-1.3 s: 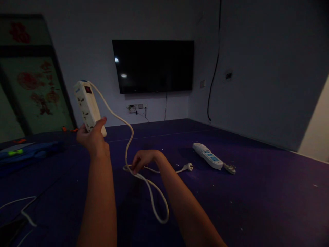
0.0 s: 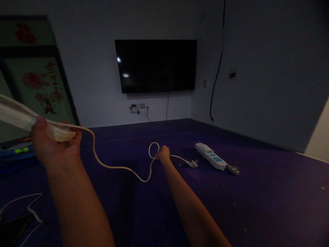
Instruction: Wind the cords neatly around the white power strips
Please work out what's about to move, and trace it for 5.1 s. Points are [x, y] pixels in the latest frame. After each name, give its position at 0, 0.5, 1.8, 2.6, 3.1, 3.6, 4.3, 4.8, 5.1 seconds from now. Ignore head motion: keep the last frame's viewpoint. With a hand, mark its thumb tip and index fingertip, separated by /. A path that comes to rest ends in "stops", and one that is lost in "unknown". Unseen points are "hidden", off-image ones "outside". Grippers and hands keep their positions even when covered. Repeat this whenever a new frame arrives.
white three-socket power strip with cord: [32, 121] [123, 105] [129, 129] [143, 136] [152, 127] [130, 110] [120, 117] [128, 128] [137, 135]
left hand: [49, 119]/[50, 120] [130, 121]/[121, 116] [121, 137]/[124, 124] [129, 141]/[137, 127] [140, 139]/[142, 121] [129, 125]/[116, 111] [119, 129]/[110, 119] [113, 136]/[122, 122] [121, 137]/[133, 126]
right hand: [156, 152]/[157, 151] [146, 125]/[141, 129] [135, 139]/[142, 143] [165, 115]/[163, 127] [164, 118]/[162, 125] [146, 125]/[141, 131] [140, 133]/[143, 141] [150, 123]/[151, 126] [154, 120]/[156, 125]

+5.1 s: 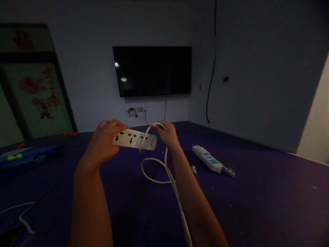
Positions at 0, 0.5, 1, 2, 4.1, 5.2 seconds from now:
white three-socket power strip with cord: [134, 139] [133, 137] [144, 135] [146, 135] [105, 122] [126, 118]
left hand: [117, 142]/[130, 130] [118, 144]/[125, 129] [139, 149]/[135, 133] [145, 148]/[141, 139] unknown
right hand: [150, 125]/[153, 129] [155, 120]/[156, 127] [166, 122]/[165, 126] [163, 121]/[161, 125] [148, 166]/[145, 157] [162, 135]/[161, 135]

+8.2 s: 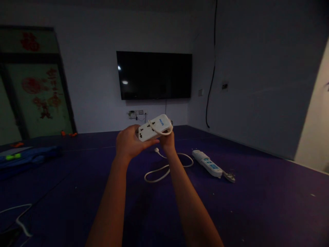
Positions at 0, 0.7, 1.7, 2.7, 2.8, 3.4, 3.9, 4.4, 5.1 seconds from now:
white three-socket power strip with cord: [152, 130] [120, 133] [134, 143] [157, 156] [158, 157] [163, 156] [165, 148] [165, 145] [156, 131]
left hand: [157, 141]/[143, 133] [130, 136]/[115, 133] [137, 152]/[136, 140] [154, 169]/[152, 155] [154, 170]/[152, 156] [159, 168]/[156, 154] [165, 162]/[157, 149] [167, 157]/[157, 146] [161, 143]/[151, 134]

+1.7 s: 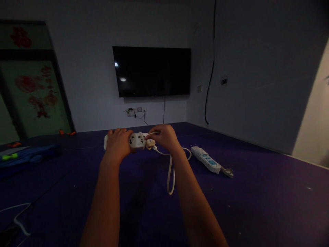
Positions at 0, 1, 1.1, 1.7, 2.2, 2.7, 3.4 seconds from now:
white three-socket power strip with cord: [131, 141] [153, 153] [154, 154] [160, 153] [162, 145] [162, 142] [153, 127]
left hand: [134, 149]/[133, 137] [151, 166]/[149, 152] [151, 167]/[149, 153] [156, 165]/[153, 151] [162, 159]/[154, 146] [164, 154]/[153, 143] [157, 139]/[148, 131]
right hand: [145, 135]/[148, 136] [156, 149]/[154, 136] [157, 149]/[154, 136] [161, 138]/[164, 140] [158, 127]/[162, 134] [163, 120]/[159, 127] [153, 124]/[151, 124]

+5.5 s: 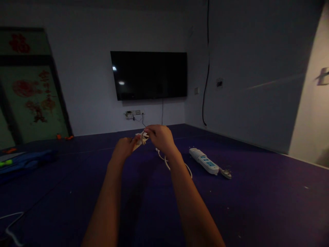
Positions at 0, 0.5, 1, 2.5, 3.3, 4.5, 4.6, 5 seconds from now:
white three-socket power strip with cord: [140, 141] [152, 146] [159, 150] [151, 136] [134, 124] [124, 127] [125, 128] [129, 129]
left hand: [139, 136]/[135, 149] [155, 148]/[150, 152] [164, 159]/[150, 154] [154, 142]/[146, 138] [134, 126]/[131, 134] [131, 130]/[116, 132] [132, 130]/[117, 133] [135, 132]/[123, 136]
right hand: [146, 130]/[143, 134] [150, 130]/[151, 131] [160, 139]/[161, 138] unknown

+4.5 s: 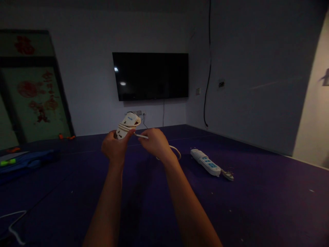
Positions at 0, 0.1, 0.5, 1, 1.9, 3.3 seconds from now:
white three-socket power strip with cord: [126, 128] [127, 128] [131, 129] [138, 131] [139, 133] [165, 147]
left hand: [133, 130]/[118, 132] [134, 130]/[119, 133] [137, 132]/[125, 136] [143, 137]/[133, 131] [145, 140]/[136, 135] [169, 161]/[157, 154]
right hand: [140, 139]/[140, 142] [140, 139]/[140, 143] [142, 135]/[142, 136] [146, 133]/[145, 132] [145, 134]/[144, 134] [171, 126]/[171, 123]

